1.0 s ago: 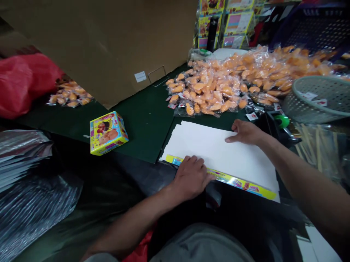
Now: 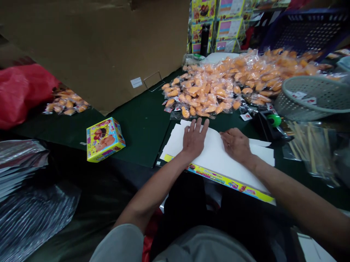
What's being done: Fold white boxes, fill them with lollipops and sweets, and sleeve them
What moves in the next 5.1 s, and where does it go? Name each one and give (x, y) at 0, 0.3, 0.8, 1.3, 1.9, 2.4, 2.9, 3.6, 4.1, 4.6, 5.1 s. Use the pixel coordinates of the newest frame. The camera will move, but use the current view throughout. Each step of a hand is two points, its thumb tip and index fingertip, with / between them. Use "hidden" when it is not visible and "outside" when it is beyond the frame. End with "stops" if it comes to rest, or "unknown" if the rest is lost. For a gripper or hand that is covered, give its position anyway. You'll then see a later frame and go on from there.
white cardboard box blank with yellow printed flaps: (218, 159) (217, 158) (215, 158) (216, 157) (216, 158) (229, 182) (232, 176) (228, 163) (236, 157) (232, 153) (233, 150)
left hand: (199, 135)/(206, 123) (199, 130)/(203, 130) (210, 144)/(211, 133) (210, 142)/(205, 127) (228, 202)/(236, 179) (235, 226)/(238, 219) (203, 222)/(214, 212) (196, 187)/(197, 189) (208, 182)/(208, 183) (204, 170)/(206, 173) (203, 171)/(207, 174)
right hand: (223, 136)/(220, 136) (225, 138)/(220, 137) (223, 160)/(223, 143) (241, 168)/(246, 148) (235, 168)/(246, 153) (268, 183)/(265, 180) (265, 200)/(263, 179) (264, 212)/(255, 200) (256, 188)/(262, 190) (259, 183)/(253, 182) (260, 181)/(257, 182)

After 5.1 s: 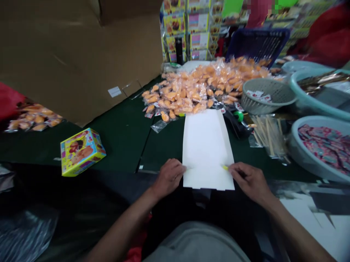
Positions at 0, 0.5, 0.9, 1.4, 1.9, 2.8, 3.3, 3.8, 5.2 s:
white cardboard box blank with yellow printed flaps: (207, 148) (208, 146) (208, 140) (208, 142) (208, 139) (206, 141) stops
left hand: (182, 171)/(186, 173) (185, 177)/(191, 170) (189, 168)/(186, 173) (189, 166)/(188, 167) (197, 171)/(201, 166) (206, 175)/(208, 174) (206, 176)/(208, 176) (204, 175)/(208, 173) (199, 173)/(199, 174)
right hand: (231, 172)/(230, 174) (233, 174)/(229, 173) (232, 176)/(229, 174) (228, 167)/(228, 162) (222, 173)/(219, 172) (215, 173)/(214, 176) (215, 172)/(215, 177) (216, 172)/(215, 175) (218, 174)/(223, 173)

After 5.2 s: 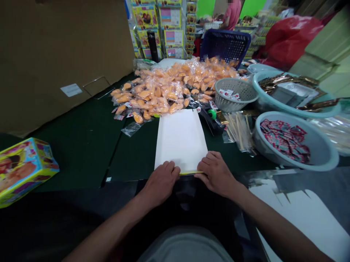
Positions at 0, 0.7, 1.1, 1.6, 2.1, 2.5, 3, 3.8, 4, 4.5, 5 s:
white cardboard box blank with yellow printed flaps: (181, 141) (181, 142) (181, 142) (180, 142) (182, 166) (180, 171) (177, 158) (180, 157) (179, 159) (180, 171) (180, 183)
left hand: (177, 176)/(176, 177) (171, 178)/(175, 179) (171, 178)/(176, 178) (179, 178)/(184, 178) (179, 215)/(182, 213) (181, 228)/(185, 226) (177, 201)/(183, 198) (202, 199)/(203, 196) (190, 203)/(191, 200) (155, 139)/(148, 134) (152, 141)/(153, 133)
right hand: (195, 175)/(200, 173) (197, 176)/(201, 176) (194, 177)/(198, 175) (193, 174)/(193, 178) (188, 184)/(189, 172) (181, 174)/(177, 156) (182, 159)/(181, 144) (182, 158)/(181, 144) (182, 160)/(181, 146) (183, 171)/(180, 156) (197, 138)/(198, 135)

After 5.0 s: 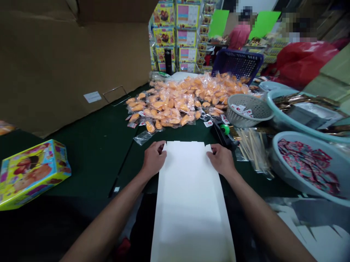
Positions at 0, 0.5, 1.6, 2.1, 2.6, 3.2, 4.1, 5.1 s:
left hand: (165, 151)/(166, 143) (165, 152)/(169, 152) (171, 150)/(171, 148) (172, 151)/(170, 141) (174, 153)/(172, 146) (172, 152)/(173, 151) (173, 148)/(177, 146) (179, 152)/(184, 148)
right hand: (210, 152)/(211, 148) (209, 156)/(205, 155) (202, 149)/(205, 144) (203, 153)/(207, 142) (204, 154)/(208, 151) (207, 155)/(204, 152) (204, 149)/(203, 147) (203, 151)/(201, 150)

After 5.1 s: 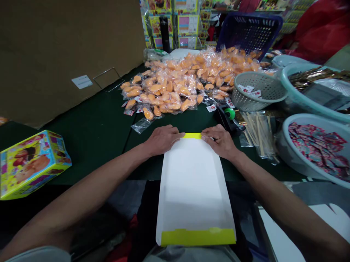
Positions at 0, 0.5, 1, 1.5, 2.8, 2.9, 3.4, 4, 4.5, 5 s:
left hand: (179, 139)/(184, 135) (176, 139)/(177, 137) (176, 140)/(180, 137) (173, 143)/(178, 134) (170, 140)/(175, 138) (171, 139)/(175, 138) (166, 139)/(166, 139) (176, 138)/(178, 138) (177, 137)/(179, 138) (181, 138)/(183, 138)
right hand: (204, 137)/(201, 137) (202, 138)/(202, 137) (212, 137)/(210, 131) (203, 136)/(203, 137) (198, 138)/(198, 137) (196, 139)/(197, 137) (195, 139)/(194, 137) (196, 139)/(193, 137) (196, 137)/(196, 138) (202, 138)/(202, 138)

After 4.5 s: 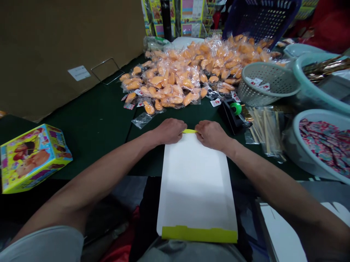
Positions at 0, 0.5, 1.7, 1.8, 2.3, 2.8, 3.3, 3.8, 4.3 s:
white cardboard box blank with yellow printed flaps: (196, 183) (197, 183) (196, 184) (194, 184) (193, 184) (196, 188) (180, 181) (177, 177) (179, 177)
left hand: (180, 133)/(181, 133) (183, 133)/(185, 133) (178, 134)/(183, 135) (176, 134)/(180, 134) (170, 134)/(174, 136) (169, 135)/(169, 138) (166, 141)/(164, 131) (116, 221)/(129, 199) (156, 213)/(151, 205)
right hand: (199, 133)/(199, 134) (205, 134)/(205, 134) (204, 133)/(205, 133) (206, 134)/(207, 134) (212, 135)/(212, 137) (212, 134)/(210, 135) (204, 135)/(208, 137) (201, 133)/(202, 133) unknown

